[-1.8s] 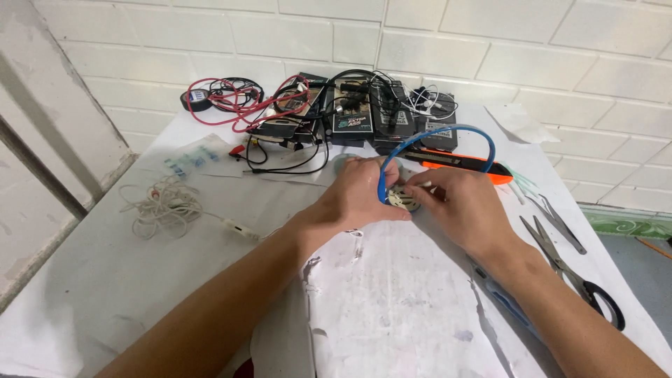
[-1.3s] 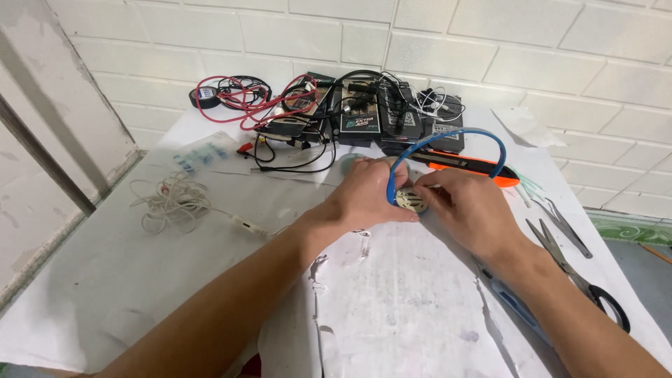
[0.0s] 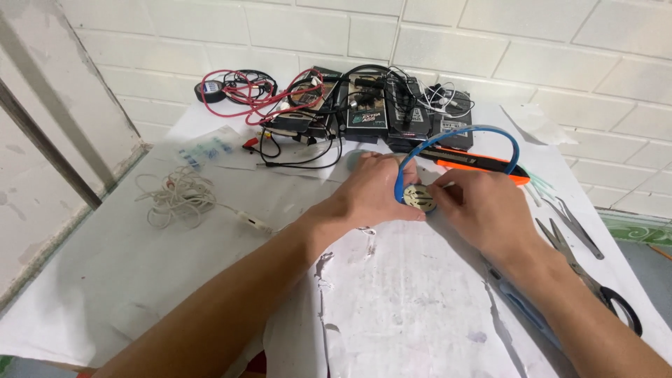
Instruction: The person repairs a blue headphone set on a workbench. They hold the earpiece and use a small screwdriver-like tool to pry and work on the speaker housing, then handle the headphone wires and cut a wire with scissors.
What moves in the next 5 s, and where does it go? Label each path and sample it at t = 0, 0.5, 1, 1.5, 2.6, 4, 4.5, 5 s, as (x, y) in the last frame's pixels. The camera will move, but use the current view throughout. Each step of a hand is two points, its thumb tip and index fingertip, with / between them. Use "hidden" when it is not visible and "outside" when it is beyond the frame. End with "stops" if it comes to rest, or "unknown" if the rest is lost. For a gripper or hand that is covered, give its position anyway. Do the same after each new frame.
blue headphones: (453, 168) (450, 167) (449, 166) (450, 165) (451, 164) (400, 146) stops
green-stemmed cotton swab: (447, 186) hidden hidden hidden hidden (450, 284) stops
left hand: (422, 216)/(407, 192) (419, 216)/(397, 191) (421, 218)/(402, 189) (419, 217)/(403, 189) (425, 217)/(403, 189) (334, 221)/(300, 75) unknown
right hand: (439, 192)/(440, 187) (437, 177)/(439, 194) (445, 181)/(444, 180) (447, 185)/(442, 181) (432, 191)/(428, 187) (513, 282)/(522, 272) unknown

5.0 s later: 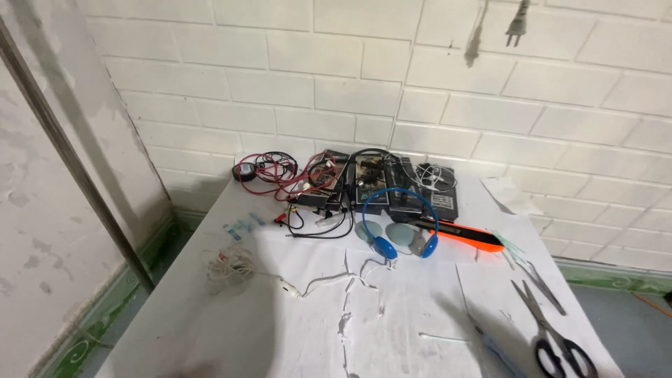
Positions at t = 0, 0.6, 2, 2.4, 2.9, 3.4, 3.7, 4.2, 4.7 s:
blue headphones: (400, 223) (461, 244) (488, 289) stops
blue-grey craft knife: (498, 352) (498, 352) (514, 354) (459, 304) (440, 296) (456, 310) (452, 318) (453, 320) (447, 324)
left hand: outside/(310, 358) (368, 286)/(369, 293) (412, 263)/(406, 291) (412, 264)/(418, 274) (377, 300)/(392, 303) (437, 266)/(408, 270) (447, 291)/(434, 284) (444, 287)/(437, 292) (445, 286)/(438, 287)
right hand: (541, 339)/(519, 297) (470, 296)/(468, 282) (509, 366)/(516, 345) (458, 323)/(457, 290) (442, 325)/(436, 295) (455, 318)/(447, 299) (447, 321)/(439, 305) (451, 325)/(439, 304) (443, 329)/(432, 311)

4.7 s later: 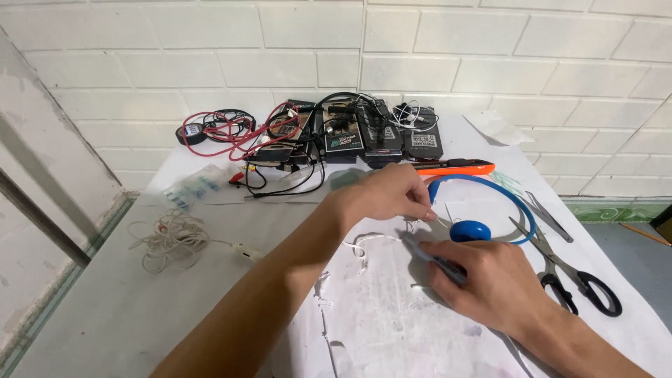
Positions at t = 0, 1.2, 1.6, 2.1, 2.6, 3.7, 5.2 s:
left hand: (433, 220)/(425, 223) (449, 214)/(437, 218) (448, 216)/(436, 219) (443, 216)/(433, 219) (442, 210)/(429, 214) (434, 227)/(420, 227) (433, 234)/(426, 207)
right hand: (434, 269)/(420, 251) (443, 259)/(432, 237) (442, 264)/(428, 248) (439, 267)/(424, 250) (439, 269)/(424, 253) (440, 262)/(421, 243) (426, 273)/(411, 252)

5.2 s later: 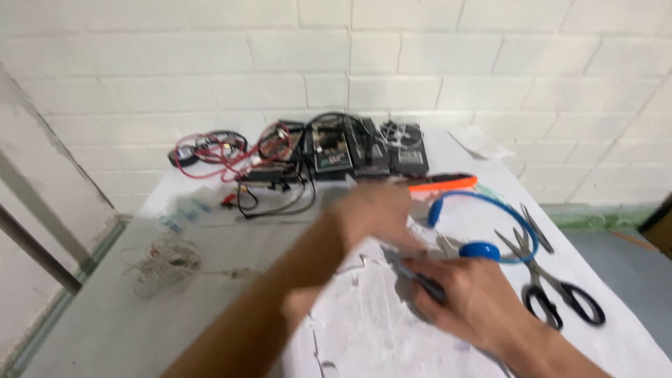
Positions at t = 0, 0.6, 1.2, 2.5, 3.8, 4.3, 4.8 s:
left hand: (421, 250)/(415, 223) (409, 245)/(409, 250) (423, 249)/(431, 230) (430, 230)/(443, 204) (400, 244)/(403, 252) (419, 247)/(419, 254) (427, 239)/(394, 228)
right hand: (417, 288)/(402, 268) (424, 289)/(408, 263) (421, 285)/(408, 263) (421, 280)/(412, 258) (409, 280)/(397, 261) (402, 290)/(390, 271) (409, 288)/(396, 270)

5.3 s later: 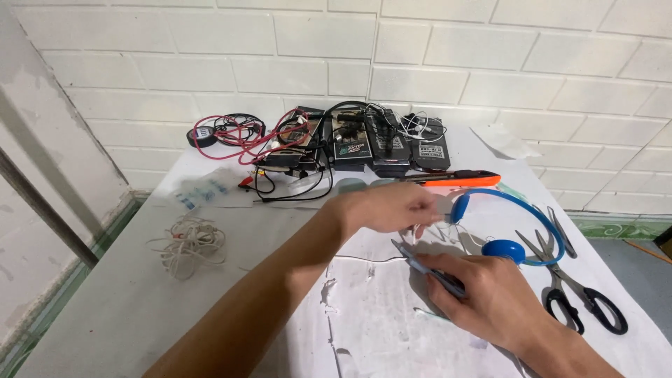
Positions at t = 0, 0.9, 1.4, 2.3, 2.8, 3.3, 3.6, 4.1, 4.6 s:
white headphone cable with inline control: (194, 247) (205, 251) (208, 251) (209, 251) (209, 252) (209, 251) (211, 253) (216, 255) (216, 255)
blue-grey craft knife: (435, 273) (443, 271) (443, 269) (443, 265) (446, 265) (454, 262) (440, 270) (434, 276) (436, 279)
left hand: (442, 218)/(418, 230) (434, 240)/(424, 230) (449, 239)/(432, 228) (434, 229)/(434, 229) (448, 227)/(448, 228) (447, 223)/(446, 224) (452, 216)/(451, 218) (461, 219)/(421, 211) (438, 255)/(455, 262)
right hand: (432, 279)/(418, 262) (438, 274)/(425, 254) (438, 274)/(426, 257) (438, 271)/(428, 253) (446, 271)/(431, 252) (447, 264)/(434, 244) (433, 277)/(421, 260) (431, 282)/(419, 262) (428, 284)/(418, 268)

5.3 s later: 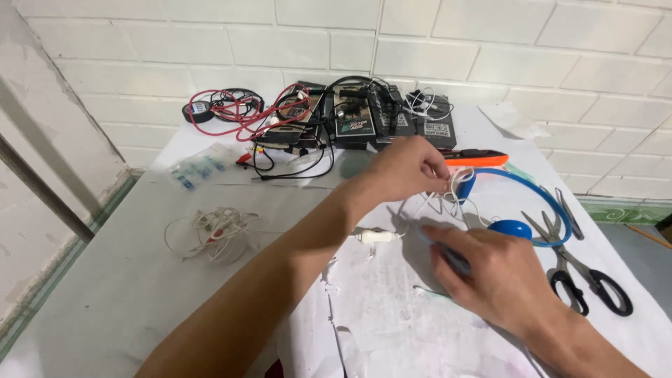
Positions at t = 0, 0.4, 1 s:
blue-grey craft knife: (447, 252) (450, 238) (444, 241)
left hand: (451, 189)/(450, 187) (443, 191)/(445, 191) (428, 199)/(431, 200)
right hand: (437, 252)/(423, 229) (435, 236)/(429, 222) (436, 248)/(420, 224)

